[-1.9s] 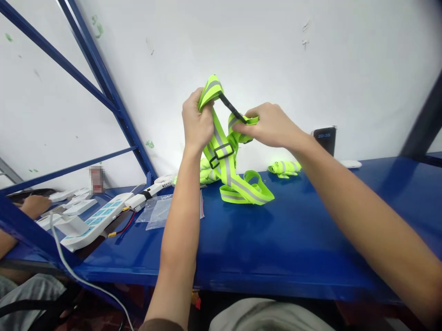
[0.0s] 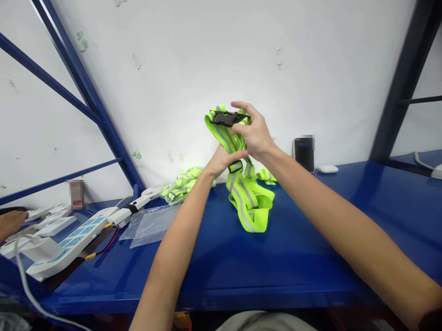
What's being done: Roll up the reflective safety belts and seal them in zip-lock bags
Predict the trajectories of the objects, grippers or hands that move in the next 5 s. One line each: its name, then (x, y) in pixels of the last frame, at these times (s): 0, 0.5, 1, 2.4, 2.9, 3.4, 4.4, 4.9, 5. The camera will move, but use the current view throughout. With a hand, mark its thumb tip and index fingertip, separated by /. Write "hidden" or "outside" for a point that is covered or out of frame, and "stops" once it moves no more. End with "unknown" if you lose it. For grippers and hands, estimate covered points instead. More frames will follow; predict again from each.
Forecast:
neon yellow reflective safety belt: (239, 168) (241, 176) (235, 212) (266, 229) (258, 221) (255, 215) (245, 199) (247, 201) (252, 203)
left hand: (248, 149)/(245, 135) (241, 152)/(241, 146) (228, 200)/(228, 197) (247, 185)/(256, 185) (241, 194)/(239, 180) (238, 182)/(240, 178) (231, 181)/(232, 175) (236, 182)/(240, 177) (243, 187)/(244, 180)
right hand: (231, 129)/(228, 104) (233, 130)/(231, 116) (237, 201)/(232, 183) (254, 189)/(237, 184) (251, 193)/(243, 172) (261, 187)/(246, 177) (261, 177)/(257, 162) (245, 194)/(246, 186) (245, 193)/(246, 183)

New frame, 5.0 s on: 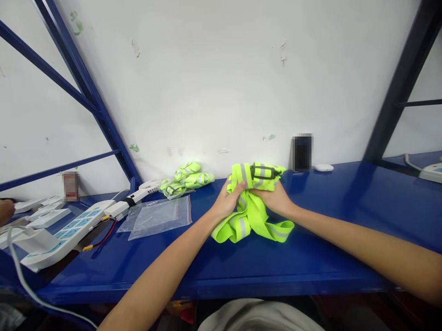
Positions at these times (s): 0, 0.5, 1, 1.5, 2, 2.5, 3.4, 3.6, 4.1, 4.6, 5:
neon yellow reflective safety belt: (251, 198) (241, 199) (252, 190) (253, 185) (258, 169) (237, 182) (244, 223) (243, 218) (237, 225) (246, 183) (248, 190)
left hand: (244, 182)/(244, 175) (234, 180)/(227, 167) (238, 182)/(248, 180) (250, 195)/(248, 185) (232, 192)/(235, 181) (215, 163)/(214, 151) (238, 201)/(237, 206) (238, 189)/(244, 199) (226, 201)/(221, 201) (245, 200)/(235, 189) (240, 204)/(249, 202)
right hand: (245, 188)/(246, 178) (250, 185)/(238, 168) (254, 180)/(252, 164) (258, 177)/(255, 163) (275, 168)/(266, 156) (254, 198)/(238, 186) (254, 218)/(244, 219) (250, 211)/(241, 207) (252, 221)/(248, 214) (252, 178)/(254, 174) (251, 188)/(252, 180)

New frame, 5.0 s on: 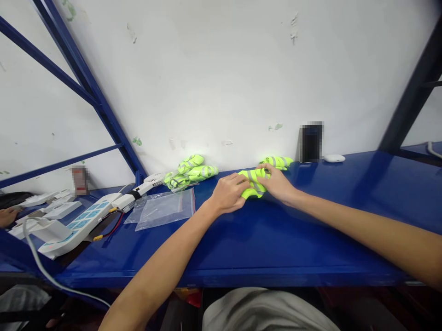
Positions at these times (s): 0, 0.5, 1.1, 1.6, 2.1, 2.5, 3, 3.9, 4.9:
neon yellow reflective safety belt: (252, 182) (243, 184) (234, 194) (246, 192) (248, 198) (257, 187) (256, 186) (258, 177) (257, 178)
clear zip-lock bag: (166, 209) (166, 209) (166, 209) (166, 209) (166, 209) (166, 209) (183, 207) (215, 206) (219, 219)
left hand: (243, 196)/(253, 193) (236, 185)/(248, 169) (234, 198)/(227, 197) (242, 193)/(237, 196) unknown
right hand: (255, 180)/(256, 171) (255, 189)/(250, 183) (252, 196)/(248, 203) (251, 205)/(241, 171) (249, 200)/(240, 188) (258, 181)/(255, 178) (257, 178)/(256, 178) (261, 170)/(261, 174) (262, 171)/(261, 171)

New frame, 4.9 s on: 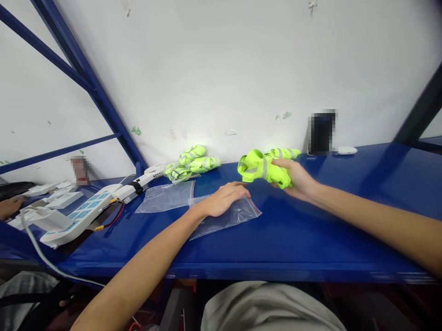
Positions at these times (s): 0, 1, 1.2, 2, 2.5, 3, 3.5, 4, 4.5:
neon yellow reflective safety belt: (263, 170) (263, 178) (261, 172) (261, 175) (258, 173) (257, 175) (257, 174) (263, 171) (255, 184)
clear zip-lock bag: (225, 213) (224, 213) (227, 210) (224, 200) (221, 201) (224, 208) (240, 205) hidden hidden
left hand: (243, 190)/(252, 197) (238, 199)/(242, 200) (241, 195)/(246, 196) (234, 180)/(238, 174) (234, 176)/(236, 172) (239, 176)/(231, 172) (233, 174)/(231, 164) (235, 169)/(235, 158) (236, 170)/(237, 163)
right hand: (268, 163)/(267, 163) (264, 169)/(270, 170) (264, 166)/(266, 166) (262, 169)/(265, 170) (261, 170)/(259, 173) (262, 171)/(258, 173) (261, 170)/(258, 174) (264, 167)/(256, 172) (258, 176)/(256, 177)

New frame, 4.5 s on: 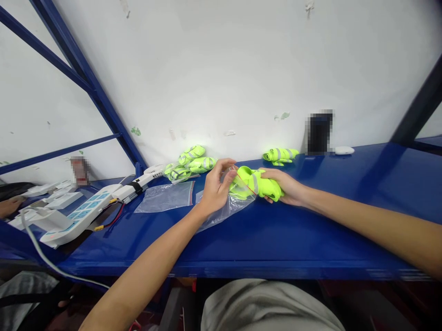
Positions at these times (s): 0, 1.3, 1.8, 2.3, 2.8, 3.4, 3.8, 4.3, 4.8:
neon yellow reflective safety belt: (254, 184) (247, 187) (244, 188) (242, 187) (243, 188) (243, 192) (236, 185) (229, 189) (225, 190)
clear zip-lock bag: (225, 202) (221, 189) (223, 188) (223, 188) (223, 187) (226, 190) (227, 185) (226, 189) (227, 192)
left hand: (235, 170)/(236, 163) (242, 204)/(239, 180) (247, 198)/(245, 180) (237, 198)/(242, 174) (235, 196)/(241, 176) (242, 201)/(246, 181) (245, 195)/(243, 175) (250, 196)/(245, 179) (255, 199)/(250, 185)
right hand: (257, 176)/(255, 177) (255, 192)/(247, 182) (248, 194)/(238, 185) (249, 194)/(239, 177) (256, 192)/(253, 189) (256, 194)/(250, 190) (251, 194)/(243, 179) (253, 202)/(236, 188) (250, 200)/(249, 203)

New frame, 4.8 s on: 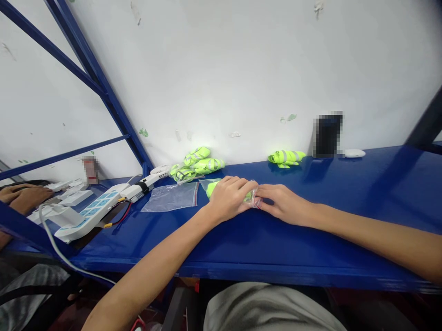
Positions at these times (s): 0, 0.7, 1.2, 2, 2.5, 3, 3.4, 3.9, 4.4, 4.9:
neon yellow reflective safety belt: (229, 192) (233, 190) (230, 200) (235, 209) stops
clear zip-lock bag: (231, 194) (236, 186) (237, 197) (243, 204) stops
left hand: (260, 201)/(255, 188) (238, 174)/(239, 175) (242, 179)/(238, 188) (259, 178)/(248, 189) (258, 180)/(249, 190) (255, 180)/(254, 186) (258, 182)/(255, 187) (257, 181)/(256, 187) (254, 181)/(254, 187) (258, 184)/(257, 190)
right hand: (254, 202)/(253, 205) (256, 183)/(257, 178) (253, 195)/(254, 192) (264, 182)/(260, 180) (261, 183)/(259, 186) (258, 186)/(259, 193) (257, 186)/(259, 191) (257, 186)/(259, 191) (258, 190)/(265, 196) (257, 189)/(260, 197)

